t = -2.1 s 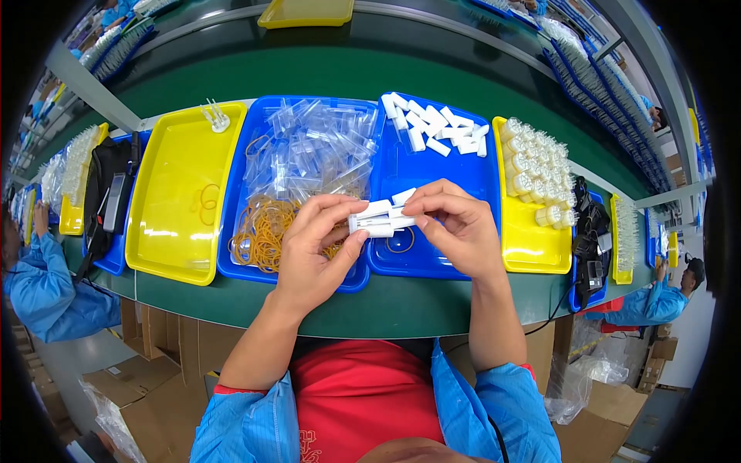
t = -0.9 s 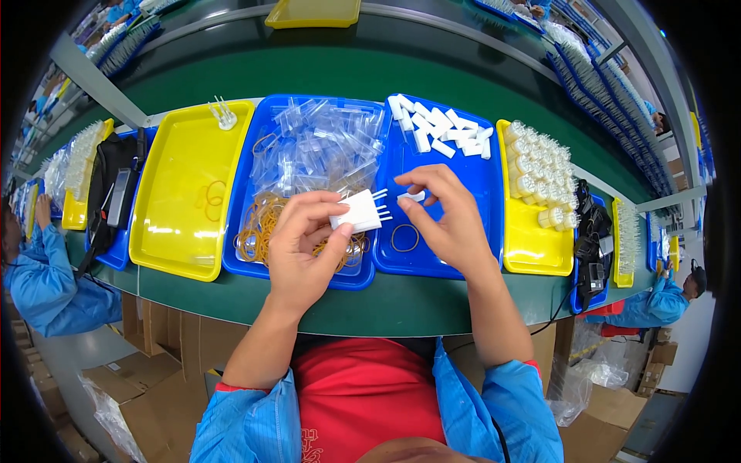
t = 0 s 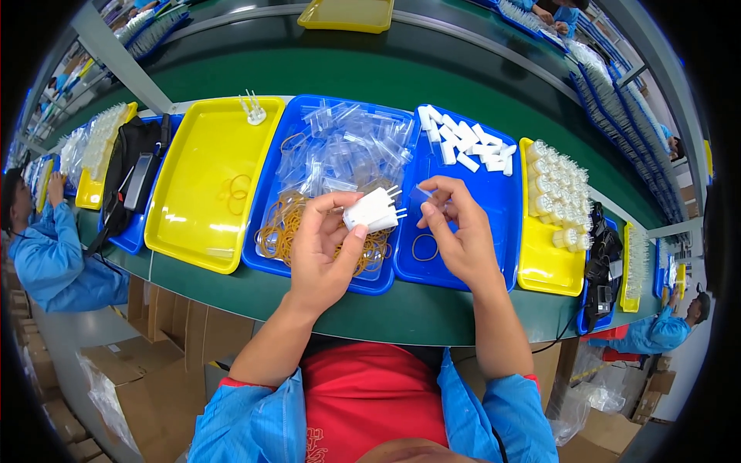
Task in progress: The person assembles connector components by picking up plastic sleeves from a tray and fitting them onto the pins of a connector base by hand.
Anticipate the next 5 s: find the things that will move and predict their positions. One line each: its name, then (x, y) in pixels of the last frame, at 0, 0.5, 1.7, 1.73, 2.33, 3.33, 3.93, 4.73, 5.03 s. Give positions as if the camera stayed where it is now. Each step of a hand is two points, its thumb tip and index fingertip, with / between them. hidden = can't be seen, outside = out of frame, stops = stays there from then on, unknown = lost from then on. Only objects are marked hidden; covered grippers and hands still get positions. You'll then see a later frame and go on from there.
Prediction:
white connector base with pins: (370, 212) (376, 218) (379, 220) (379, 220) (383, 223) (380, 231) stops
clear plastic sleeve: (421, 194) (426, 208) (430, 214) (429, 214) (424, 220) (415, 231) (412, 231) stops
left hand: (363, 231)/(356, 203) (362, 230)/(365, 205) (370, 236)/(370, 212) (370, 236)/(370, 212) (374, 240)/(376, 218) (384, 242)/(377, 223) (385, 242)/(375, 225) (386, 244)/(381, 224) (386, 243)/(382, 225)
right hand: (425, 208)/(424, 189) (443, 213)/(441, 195) (445, 222)/(444, 204) (445, 223)/(443, 204) (438, 225)/(437, 207) (429, 235)/(427, 214) stops

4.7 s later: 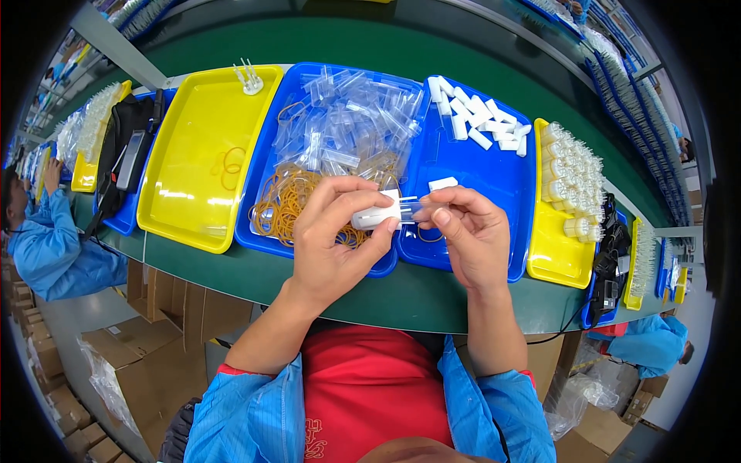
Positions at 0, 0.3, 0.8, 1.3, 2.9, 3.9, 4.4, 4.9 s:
white connector base with pins: (377, 212) (378, 212) (378, 210) (381, 211) (404, 202) stops
clear plastic sleeve: (415, 212) (414, 212) (414, 210) (416, 209) (426, 187) (414, 197) (415, 207) (418, 206)
left hand: (390, 223)/(385, 201) (390, 222)/(386, 202) (391, 225)/(389, 206) (392, 228)/(390, 205) (385, 222)/(378, 190) (376, 211)/(378, 189) (384, 222)/(384, 194) (386, 219)/(389, 194)
right hand: (435, 216)/(431, 194) (435, 216)/(431, 193) (429, 212)/(426, 192) (426, 214)/(428, 189) (403, 233)/(437, 170) (398, 233)/(420, 180) stops

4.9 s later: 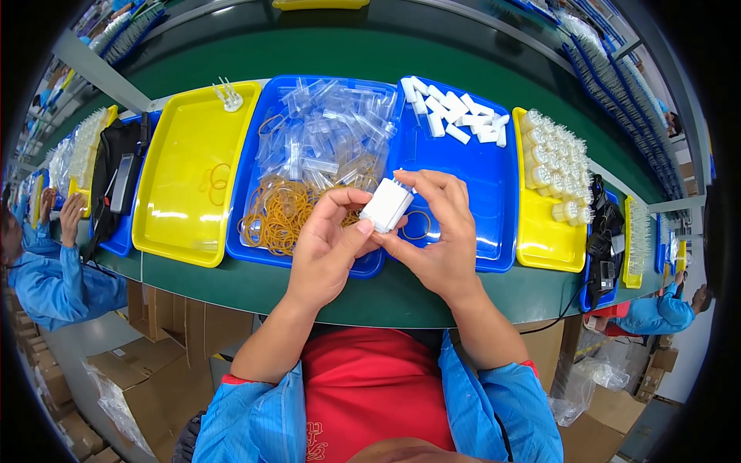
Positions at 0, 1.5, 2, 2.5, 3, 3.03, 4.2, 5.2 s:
white connector base with pins: (387, 205) (341, 207) (343, 210) (354, 212) (354, 216) (354, 216) (350, 218) (348, 220)
clear plastic sleeve: hidden hidden (392, 187) (392, 202) (392, 213) (392, 213) stops
left hand: (368, 221)/(370, 196) (341, 227)/(334, 204) (338, 229)/(338, 204) (353, 231)/(353, 205) (358, 231)/(357, 207) (358, 231)/(357, 207) (359, 229)/(351, 208) (361, 226)/(351, 211)
right hand: (381, 234)/(398, 178) (373, 172)/(367, 149) (411, 197)/(404, 182) (411, 207)/(406, 183) (413, 205)/(405, 194) (414, 204)/(406, 194) (407, 210)/(398, 198) (405, 212)/(395, 198)

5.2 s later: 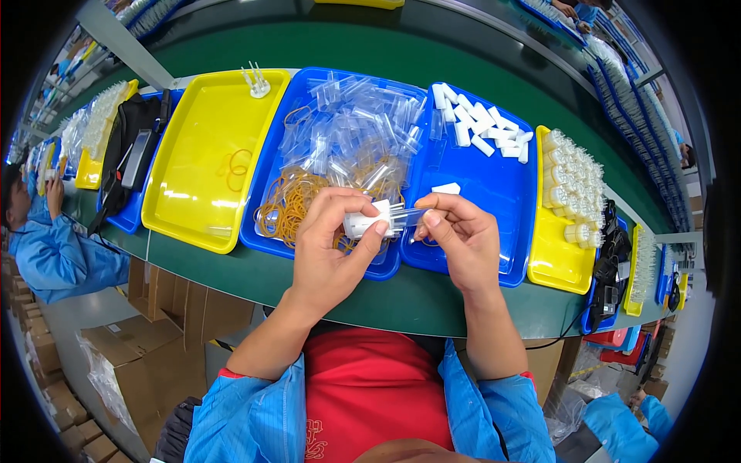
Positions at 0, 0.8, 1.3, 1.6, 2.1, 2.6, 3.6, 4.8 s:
white connector base with pins: (369, 220) (377, 217) (378, 216) (382, 217) (384, 218) (381, 210) (397, 216) (393, 213)
clear plastic sleeve: (408, 218) (414, 210) (414, 210) (416, 212) (416, 213) (417, 196) (414, 202) (404, 210)
right hand: (426, 218)/(417, 203) (424, 211)/(424, 190) (427, 210)/(424, 192) (431, 205)/(423, 195) (432, 206)/(424, 196) (396, 241)/(434, 171) (393, 242)/(420, 183) (390, 240)/(405, 187)

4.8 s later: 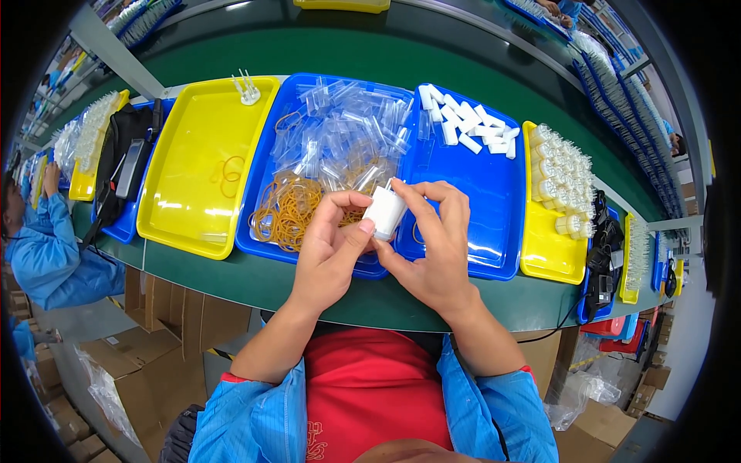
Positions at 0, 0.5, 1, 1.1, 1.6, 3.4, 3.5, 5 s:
white connector base with pins: (384, 213) (362, 207) (361, 203) (357, 203) (365, 208) (376, 222) (376, 222) (365, 225)
clear plastic sleeve: hidden hidden (395, 148) (406, 145) (418, 201) (410, 217) (410, 218) (404, 216)
left hand: (369, 223)/(367, 200) (359, 226)/(348, 198) (360, 223)/(352, 198) (358, 223)/(349, 198) (363, 226)/(360, 204) (382, 237)/(380, 213) (383, 237)/(380, 213) (378, 232)/(371, 214)
right hand: (383, 239)/(395, 186) (398, 165)/(405, 129) (402, 160)/(399, 142) (416, 157)/(409, 138) (430, 206)/(421, 187) (427, 211)/(417, 199) (427, 211)/(416, 199) (412, 222)/(405, 204)

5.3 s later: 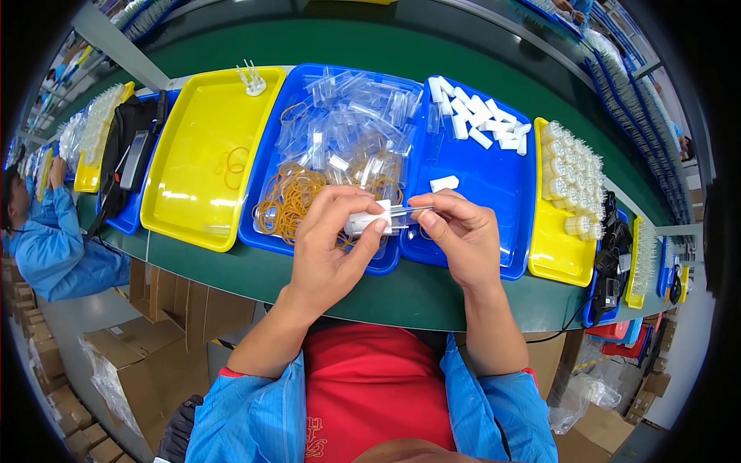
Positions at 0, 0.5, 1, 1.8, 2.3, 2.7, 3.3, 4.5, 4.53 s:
white connector base with pins: (369, 220) (369, 218) (368, 219) (372, 219) (374, 217) (369, 208) (385, 210) (395, 213) (395, 213)
clear plastic sleeve: (409, 213) (406, 214) (404, 214) (407, 213) (407, 211) (406, 198) (409, 186) (408, 209) (408, 209)
right hand: (419, 217)/(412, 200) (419, 213)/(411, 198) (418, 214)/(410, 199) (420, 210)/(408, 199) (418, 213)/(411, 197) (392, 235)/(423, 170) (386, 236)/(425, 168) (394, 239)/(412, 188) (395, 239)/(412, 189)

